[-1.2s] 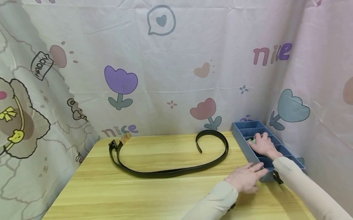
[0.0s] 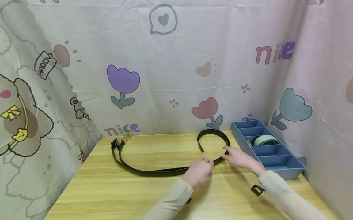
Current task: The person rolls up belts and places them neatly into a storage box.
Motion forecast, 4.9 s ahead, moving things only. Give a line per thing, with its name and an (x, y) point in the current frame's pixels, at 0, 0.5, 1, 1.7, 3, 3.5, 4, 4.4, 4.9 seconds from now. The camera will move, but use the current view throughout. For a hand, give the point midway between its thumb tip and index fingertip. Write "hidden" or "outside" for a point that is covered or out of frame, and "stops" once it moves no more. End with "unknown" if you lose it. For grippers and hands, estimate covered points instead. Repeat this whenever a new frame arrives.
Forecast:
black belt with dark buckle: (171, 174) (169, 175) (166, 176) (164, 176) (185, 184) (156, 186) (161, 191) (159, 192) (158, 185)
left hand: (210, 172) (198, 171) (193, 173) (192, 174) (192, 172) (186, 193) (178, 196) (200, 197) (217, 188)
right hand: (221, 151) (224, 146) (227, 144) (225, 143) (234, 144) (237, 142) (233, 157) (241, 161) (235, 169)

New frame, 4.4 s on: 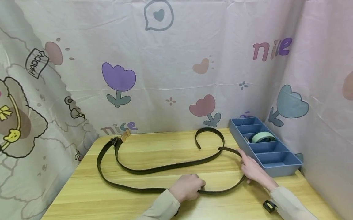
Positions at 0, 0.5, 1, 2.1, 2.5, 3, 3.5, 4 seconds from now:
black belt with dark buckle: (157, 191) (156, 184) (156, 185) (147, 185) (145, 179) (141, 175) stops
left hand: (198, 195) (215, 185) (221, 193) (208, 191) (206, 185) (230, 188) (239, 188) (237, 185)
right hand: (238, 159) (233, 167) (220, 166) (237, 165) (241, 173) (239, 181) stops

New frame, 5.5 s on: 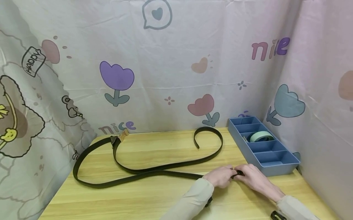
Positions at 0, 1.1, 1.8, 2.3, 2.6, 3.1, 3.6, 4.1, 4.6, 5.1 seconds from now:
right hand: (232, 179) (232, 167) (232, 175) (231, 177) (232, 179) (232, 178) (231, 181) (230, 181) stops

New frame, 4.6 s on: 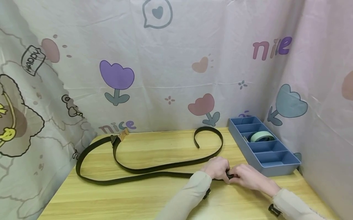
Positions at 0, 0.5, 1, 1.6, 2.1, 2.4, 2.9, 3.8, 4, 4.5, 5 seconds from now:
left hand: (225, 183) (225, 182) (226, 180) (225, 180) (223, 180) (222, 181) (220, 181) (220, 181) (221, 179) (220, 180) (217, 181)
right hand: (229, 184) (227, 182) (227, 179) (226, 180) (226, 181) (225, 182) (225, 183) (223, 182) (224, 182) (220, 180) (219, 182)

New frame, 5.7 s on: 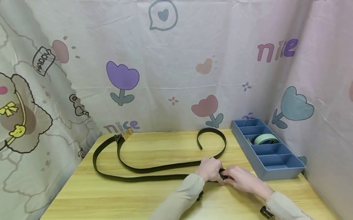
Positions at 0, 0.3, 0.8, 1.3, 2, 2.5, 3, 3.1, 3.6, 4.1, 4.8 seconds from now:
left hand: (220, 183) (220, 182) (219, 179) (217, 178) (215, 179) (216, 180) (213, 178) (213, 178) (214, 177) (213, 178) (211, 179)
right hand: (221, 182) (222, 183) (219, 180) (218, 180) (217, 181) (218, 182) (217, 181) (217, 181) (217, 180) (216, 179) (211, 180)

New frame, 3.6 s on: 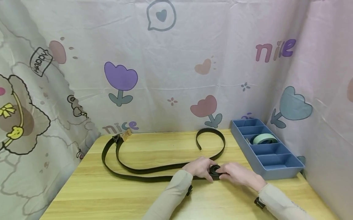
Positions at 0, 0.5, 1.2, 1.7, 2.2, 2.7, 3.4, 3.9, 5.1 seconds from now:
black belt with dark buckle: (146, 180) (147, 181) (148, 179) (149, 179) (150, 178) (150, 178) (152, 177) (153, 176) (153, 175)
left hand: (214, 178) (213, 178) (210, 179) (210, 179) (209, 180) (208, 179) (204, 180) (204, 180) (199, 182)
right hand: (216, 180) (215, 179) (211, 180) (210, 181) (210, 181) (209, 181) (205, 181) (204, 182) (201, 184)

